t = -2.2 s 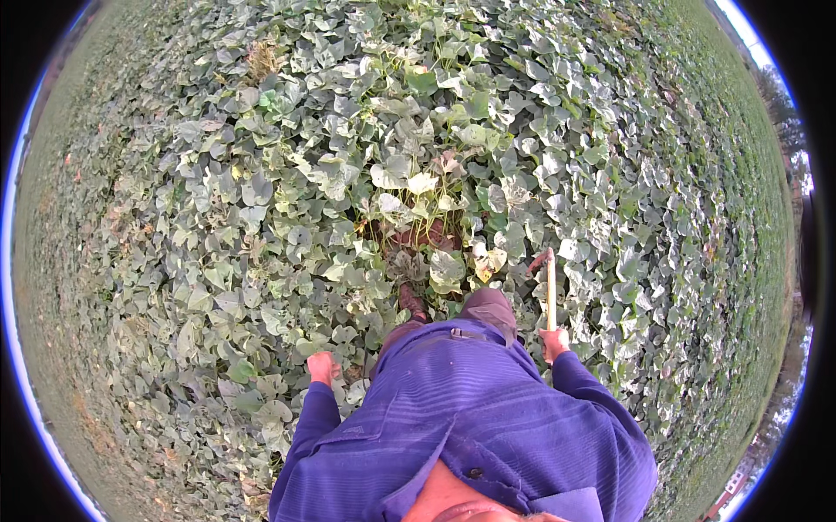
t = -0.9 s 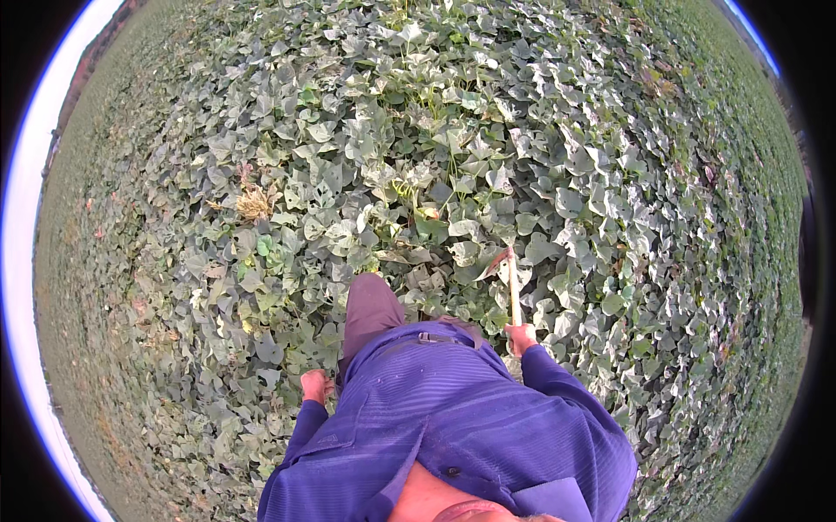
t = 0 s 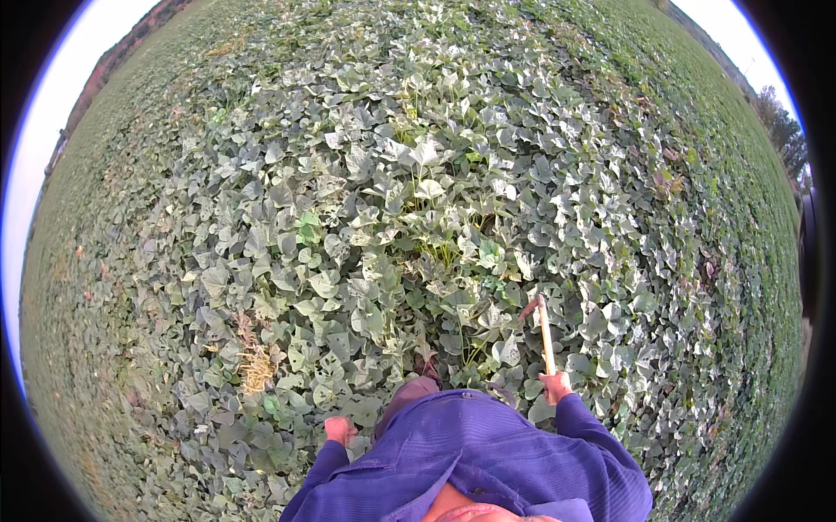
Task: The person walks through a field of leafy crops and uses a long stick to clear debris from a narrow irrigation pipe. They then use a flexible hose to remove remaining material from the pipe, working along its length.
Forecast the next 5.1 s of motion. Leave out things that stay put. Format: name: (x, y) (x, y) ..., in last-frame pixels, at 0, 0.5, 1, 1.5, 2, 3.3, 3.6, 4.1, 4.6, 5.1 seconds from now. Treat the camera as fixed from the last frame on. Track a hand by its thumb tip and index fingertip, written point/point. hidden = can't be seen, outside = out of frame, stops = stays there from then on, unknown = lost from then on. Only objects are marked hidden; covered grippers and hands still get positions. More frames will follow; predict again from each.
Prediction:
sickle with a wooden handle: (546, 339) (542, 306) (513, 228) (522, 200) (529, 194) (492, 83) (483, 60) (487, 57) (488, 27) (476, 23)
left hand: (347, 418)/(350, 419) (343, 358)/(346, 359) (353, 338)/(346, 347) (319, 245)/(324, 254) (357, 171)/(359, 180) (368, 98)/(371, 100) (365, 76)/(367, 74) (384, 57)/(385, 58) (392, 31)/(393, 31) (395, 30)/(396, 31)
right hand: (539, 374)/(545, 379) (536, 340)/(542, 347) (510, 257)/(516, 263) (514, 222)/(519, 226) (518, 211)/(523, 214) (487, 92)/(490, 93) (480, 67)/(484, 69) (483, 63)/(486, 64) (484, 33)/(487, 33) (474, 27)/(476, 27)

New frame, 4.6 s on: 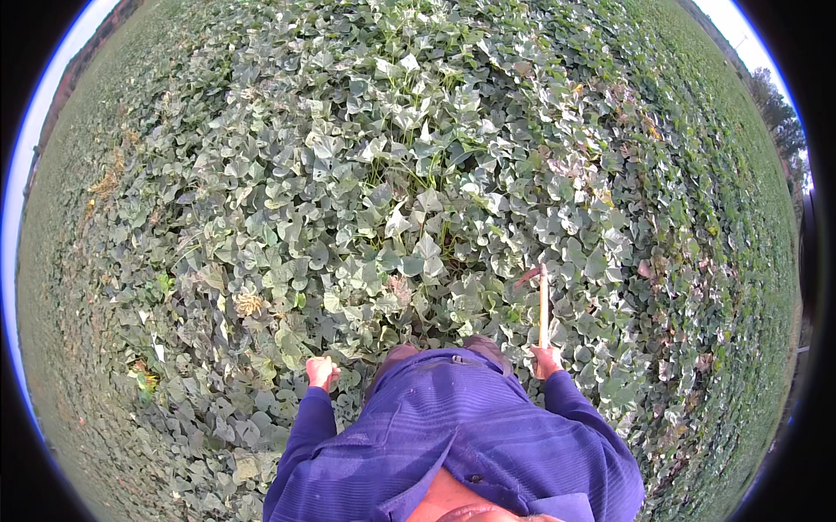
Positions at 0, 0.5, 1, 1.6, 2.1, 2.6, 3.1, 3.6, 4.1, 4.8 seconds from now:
sickle with a wooden handle: (543, 311) (519, 250) (492, 151) (496, 151) (487, 85) (466, 51) (459, 44) (457, 17) (459, 9) outside
left hand: (328, 355)/(330, 361) (332, 333)/(335, 341) (308, 220)/(309, 227) (328, 152)/(328, 152) (329, 131)/(326, 129) (320, 92)/(321, 90) (324, 56)/(325, 54) (347, 45)/(345, 48) (364, 21)/(363, 20) (357, 9)/(360, 11)
right hand: (530, 346)/(535, 352) (512, 283)/(518, 288) (487, 177)/(492, 181) (488, 169)/(492, 173) (487, 99)/(493, 102) (464, 63)/(468, 65) (454, 52)/(457, 53) (453, 25)/(456, 25) (454, 14)/(457, 17) outside

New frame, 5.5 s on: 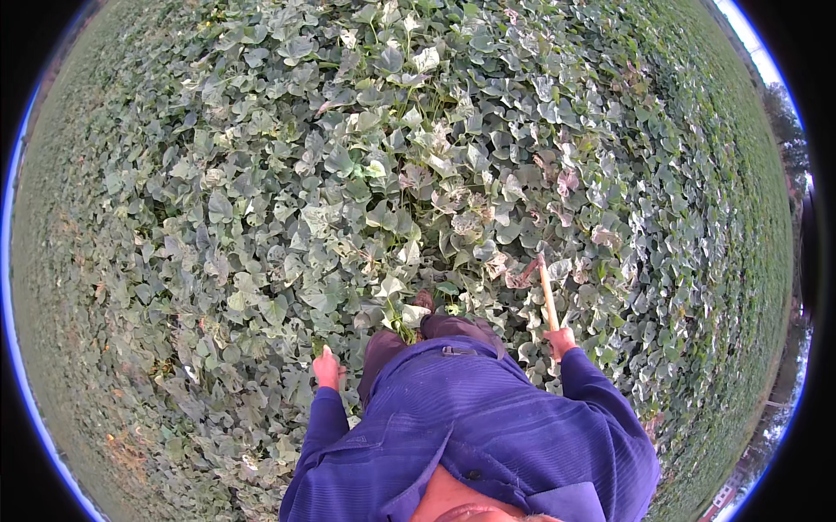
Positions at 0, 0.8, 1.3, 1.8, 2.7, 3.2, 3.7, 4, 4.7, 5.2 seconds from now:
sickle with a wooden handle: (547, 295) (515, 173) (483, 101) (478, 40) (467, 3) (471, 8) outside outside outside outside
left hand: (324, 349)/(334, 359) (291, 214)/(292, 215) (296, 170)/(297, 171) (316, 105)/(318, 112) (327, 70)/(327, 77) (321, 37)/(324, 45) outside/(320, 4) outside outside outside
right hand: (543, 331)/(548, 337) (501, 203)/(508, 209) (481, 124)/(488, 127) (476, 61)/(482, 64) (469, 19)/(475, 21) (470, 20)/(475, 20) outside outside outside outside

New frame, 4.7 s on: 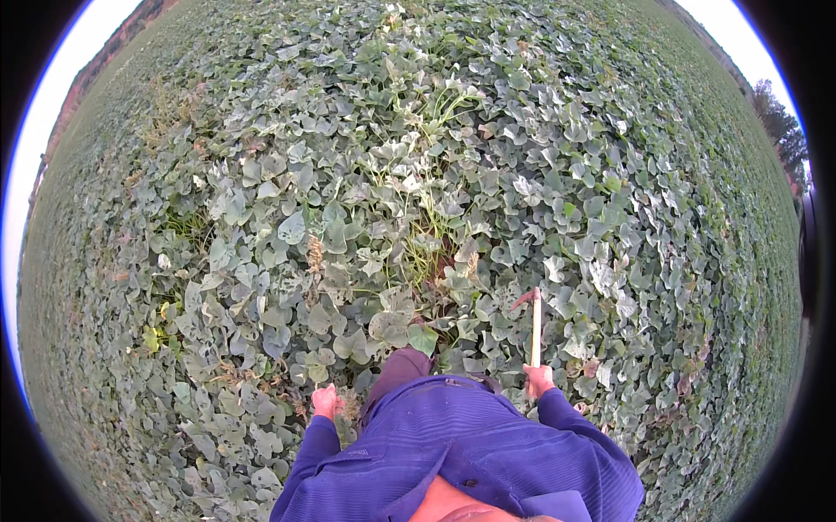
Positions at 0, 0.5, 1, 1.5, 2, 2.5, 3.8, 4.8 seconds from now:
sickle with a wooden handle: (537, 331) (532, 267) (508, 204) (510, 151) (512, 114) (480, 79) (467, 39) (441, 6)
left hand: (332, 385)/(334, 393) (332, 317)/(333, 324) (338, 317)/(339, 322) (339, 218)/(338, 221) (348, 132)/(351, 134) (348, 123)/(350, 124) (347, 44)/(348, 46) (352, 22)/(353, 22)
right hand: (524, 367)/(529, 373) (529, 303)/(536, 306) (508, 236)/(514, 240) (514, 172)/(521, 175) (512, 132)/(517, 132) (480, 92)/(485, 94) (459, 45)/(462, 45) (439, 11)/(441, 12)

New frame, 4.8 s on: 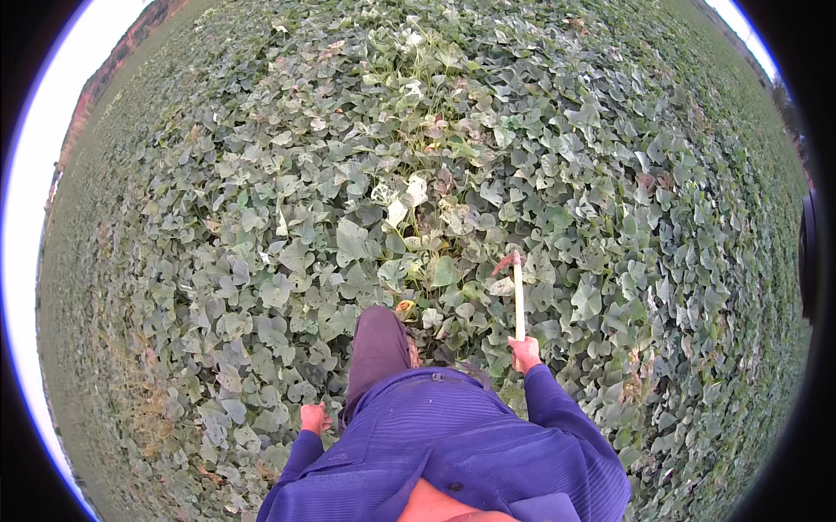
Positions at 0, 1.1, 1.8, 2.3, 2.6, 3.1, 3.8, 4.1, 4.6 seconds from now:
sickle with a wooden handle: (519, 299) (496, 195) (494, 134) (491, 103) (476, 71) (463, 43) (455, 18) (460, 9) (455, 1)
left hand: (322, 401)/(324, 411) (311, 246)/(314, 251) (328, 186)/(327, 185) (338, 126)/(341, 128) (324, 118)/(325, 118) (339, 114)/(340, 112) (355, 50)/(355, 53) (365, 42)/(365, 43) (358, 12)/(358, 13)
right hand: (509, 340)/(515, 346) (492, 221)/(497, 226) (489, 154)/(496, 157) (483, 120)/(487, 121) (472, 84)/(476, 86) (462, 54)/(467, 54) (455, 25)/(459, 25) (457, 15)/(460, 15) (451, 5)/(454, 5)

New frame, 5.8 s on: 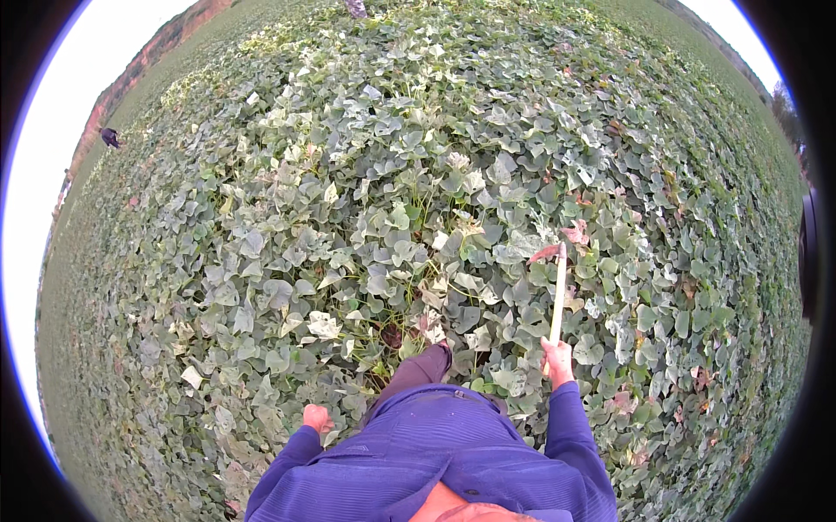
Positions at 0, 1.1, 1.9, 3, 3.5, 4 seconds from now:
sickle with a wooden handle: (559, 298) (573, 154) (549, 174) (492, 85) (471, 76) (451, 61)
left hand: (326, 407)/(328, 411) (353, 349)/(358, 352) (334, 234)/(337, 240) (353, 139)/(352, 149) (358, 128)/(356, 137) (351, 86)/(348, 92)
right hand: (546, 338)/(550, 343) (554, 179)/(557, 187) (531, 195)/(535, 199) (487, 102)/(491, 103) (471, 88)/(475, 88) (452, 71)/(456, 71)

